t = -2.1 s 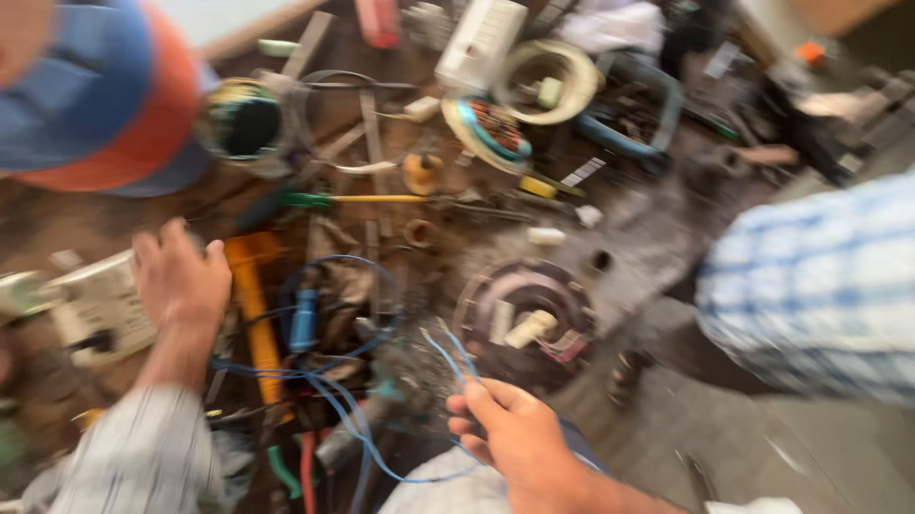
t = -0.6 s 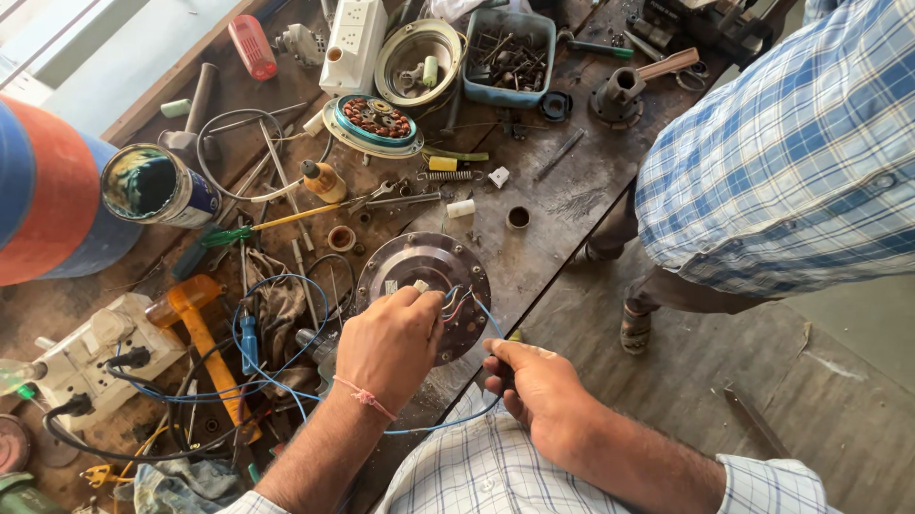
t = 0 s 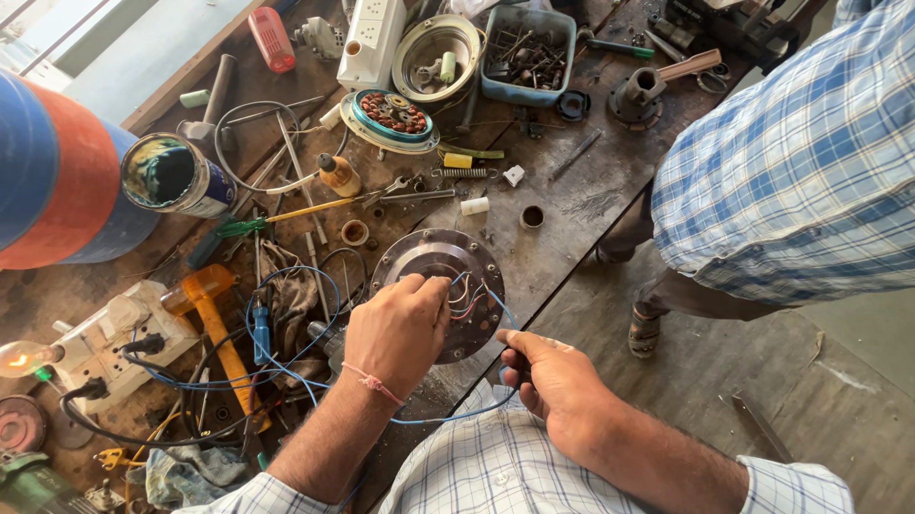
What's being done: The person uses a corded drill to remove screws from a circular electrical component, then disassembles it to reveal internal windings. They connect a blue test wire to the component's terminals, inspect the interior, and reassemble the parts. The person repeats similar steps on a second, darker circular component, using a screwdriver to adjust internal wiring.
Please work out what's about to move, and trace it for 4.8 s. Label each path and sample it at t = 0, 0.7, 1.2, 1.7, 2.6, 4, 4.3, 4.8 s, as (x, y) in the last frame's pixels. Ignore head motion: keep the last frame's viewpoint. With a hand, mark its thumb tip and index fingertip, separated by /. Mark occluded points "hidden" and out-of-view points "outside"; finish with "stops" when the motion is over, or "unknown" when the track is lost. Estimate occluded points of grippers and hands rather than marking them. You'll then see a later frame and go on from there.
blue test wire: (315, 397) (315, 395) (306, 381) (297, 379) (298, 378) (296, 382) (299, 392) (245, 430)
left hand: (446, 303)/(438, 294) (446, 300)/(437, 295) (437, 292)/(432, 285) (436, 290)/(433, 283) (434, 293)/(432, 282) (430, 296)/(428, 286) (421, 306)/(412, 301) (363, 397)/(347, 358)
right hand: (513, 338)/(501, 340) (511, 349)/(504, 357) (518, 350)/(507, 351) (466, 355)/(455, 355) (502, 353)/(489, 356) (466, 357)/(455, 360) (469, 357)/(460, 365) (402, 340)/(394, 346)

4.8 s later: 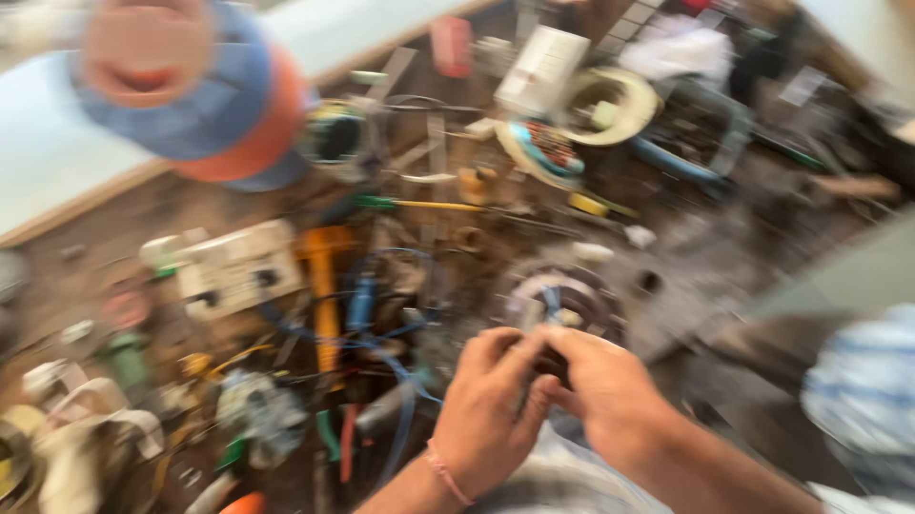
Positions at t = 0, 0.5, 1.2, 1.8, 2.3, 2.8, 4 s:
blue test wire: (393, 364) (385, 335) (405, 323) (393, 335) (373, 340) stops
grey and teal drill: (383, 407) (383, 407) (383, 407) (383, 407) (437, 369) (423, 384) (422, 353)
small white plastic connector: (568, 318) (568, 318) (567, 316) (567, 314) (563, 314) (577, 314) (590, 328)
left hand: (542, 375)/(535, 334) (274, 227)/(247, 233) (298, 228)/(251, 220) (365, 307)/(365, 302) (426, 412)/(406, 356) (409, 429)/(410, 385) (436, 379)/(453, 371)
right hand: (554, 333)/(541, 336) (491, 297)/(481, 305) (481, 218)/(470, 224) (588, 270)/(580, 290) (552, 309)/(573, 316) (560, 310)/(568, 314) (564, 315)/(562, 319)

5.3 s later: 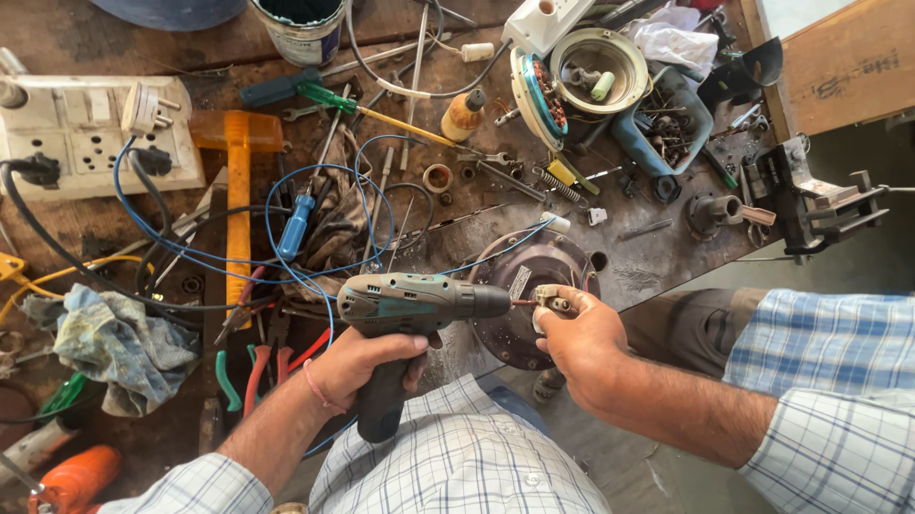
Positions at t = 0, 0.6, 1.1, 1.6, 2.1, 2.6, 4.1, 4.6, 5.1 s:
grey and teal drill: (405, 307) (379, 331) (385, 366) (414, 411) (474, 398) (500, 384) (548, 408) (599, 397) (627, 388)
small white plastic connector: (546, 310) (558, 325) (601, 306) (561, 280) hidden hidden (567, 280) stops
left hand: (420, 343)/(429, 341) (401, 379)/(414, 352) (409, 407)/(419, 343) (450, 441)/(431, 394) (507, 425)/(486, 392) (527, 410)/(500, 390) (576, 449)/(562, 413) (619, 433)/(594, 412) (637, 422)/(612, 404)
right hand: (534, 311)/(541, 290) (550, 331)/(552, 311) (604, 302)/(586, 301) (556, 286)/(547, 291) (545, 257)/(529, 267) (546, 258)/(532, 270) (559, 268)/(540, 284) stops

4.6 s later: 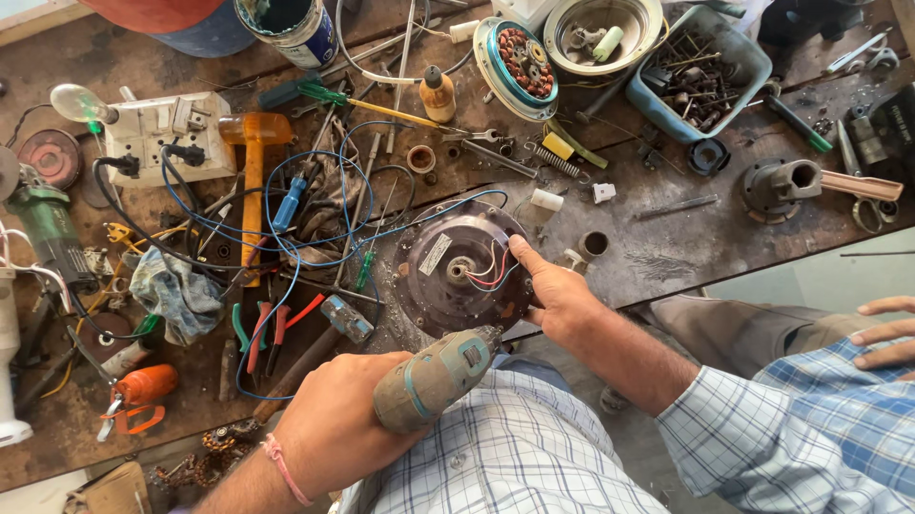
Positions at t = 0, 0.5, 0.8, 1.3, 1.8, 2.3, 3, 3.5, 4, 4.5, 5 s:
grey and teal drill: (435, 377) (471, 371) (493, 368) (456, 363) (420, 334) (485, 194) (516, 159) (476, 144) (269, 295) (327, 292) (297, 298)
left hand: (432, 418)/(425, 392) (443, 409)/(435, 385) (453, 408)/(444, 384) (446, 411)/(429, 387) (418, 390)/(425, 349) (454, 262)/(451, 236) (449, 230)/(434, 219) (449, 240)/(454, 203) (310, 348)/(319, 297) (330, 322)/(327, 282) (401, 279)/(396, 270)
right hand: (516, 241)/(511, 262) (519, 238)/(511, 259) (520, 240)/(511, 262) (527, 278)/(515, 296) (507, 327)/(499, 346) (509, 329)/(502, 344) (502, 327)/(494, 347) (504, 329)/(497, 343) (507, 334)/(501, 348) (554, 335)/(547, 343) (568, 327)/(565, 335)

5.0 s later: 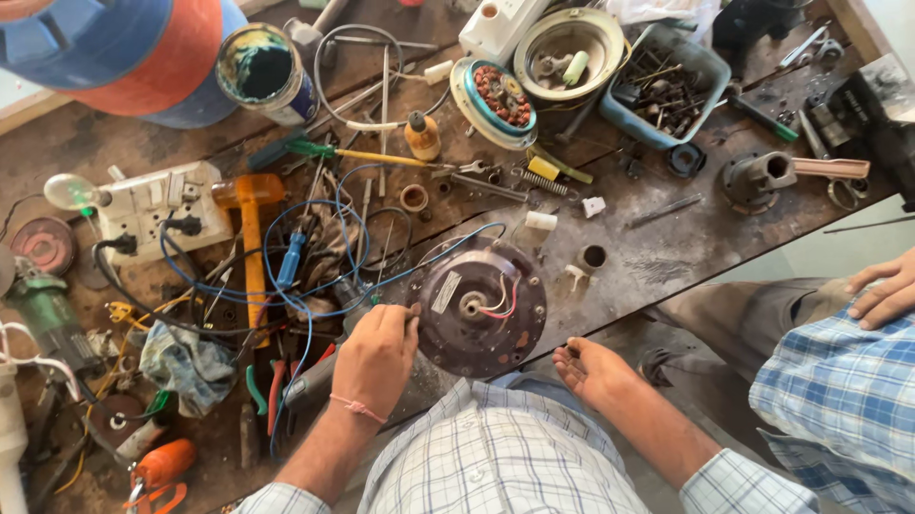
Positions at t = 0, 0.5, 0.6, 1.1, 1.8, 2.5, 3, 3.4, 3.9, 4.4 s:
dark round fan motor: (476, 306) (502, 306) (502, 306) (502, 306) (480, 311) (466, 308) (468, 306) (469, 314) (463, 314) (463, 320)
blue test wire: (303, 304) (303, 304) (303, 304) (303, 304) (303, 304) (304, 280) (297, 298) stops
left hand: (417, 320)/(411, 312) (511, 247)/(510, 234) (513, 249)/(506, 241) (569, 246)/(560, 238) (434, 281)/(433, 266) (419, 214)/(408, 221) (398, 239)/(385, 213) (476, 325)/(471, 304) stops
right hand: (573, 340)/(571, 349) (571, 305)/(568, 311) (566, 299)/(563, 305) (567, 308)/(559, 313) (542, 291)/(531, 296) (532, 307)/(535, 302) (534, 304)/(531, 303) (547, 302)/(530, 308) (544, 309)/(525, 314) (539, 312)/(527, 319)

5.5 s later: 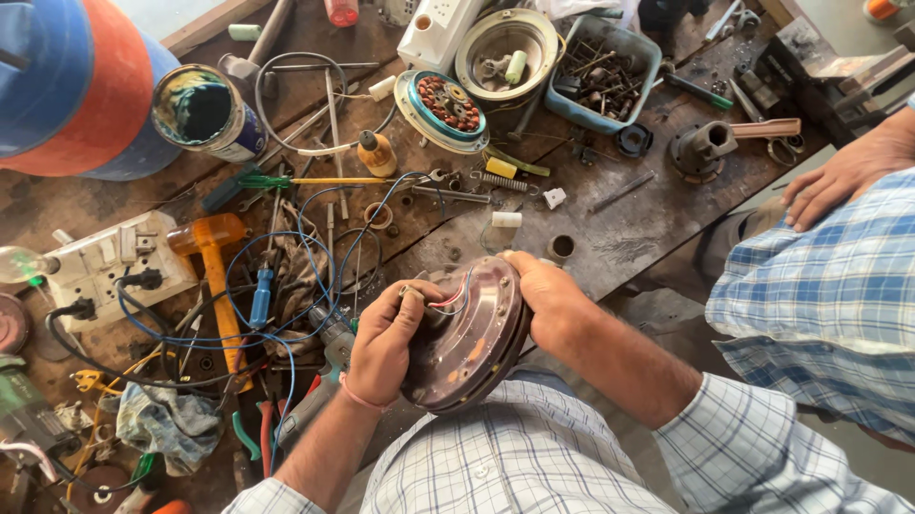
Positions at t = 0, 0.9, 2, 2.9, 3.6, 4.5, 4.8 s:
dark round fan motor: (462, 334) (468, 308) (459, 315) (462, 316) (459, 308) (464, 314) (464, 314)
green-handled yellow screwdriver: (310, 180) (310, 180) (310, 180) (299, 165) (199, 216) (171, 332) (201, 343)
left hand: (417, 293)/(439, 299) (479, 321)/(474, 299) (399, 303)/(385, 280) (335, 188)/(335, 176) (232, 213)/(245, 206) (238, 337)/(245, 330) (276, 347)/(262, 350)
right hand: (510, 254)/(492, 261) (527, 300)/(518, 300) (519, 300)/(518, 310) (513, 301)/(516, 312) (508, 290)/(511, 304) (507, 297)/(511, 310) (505, 299)/(516, 311)

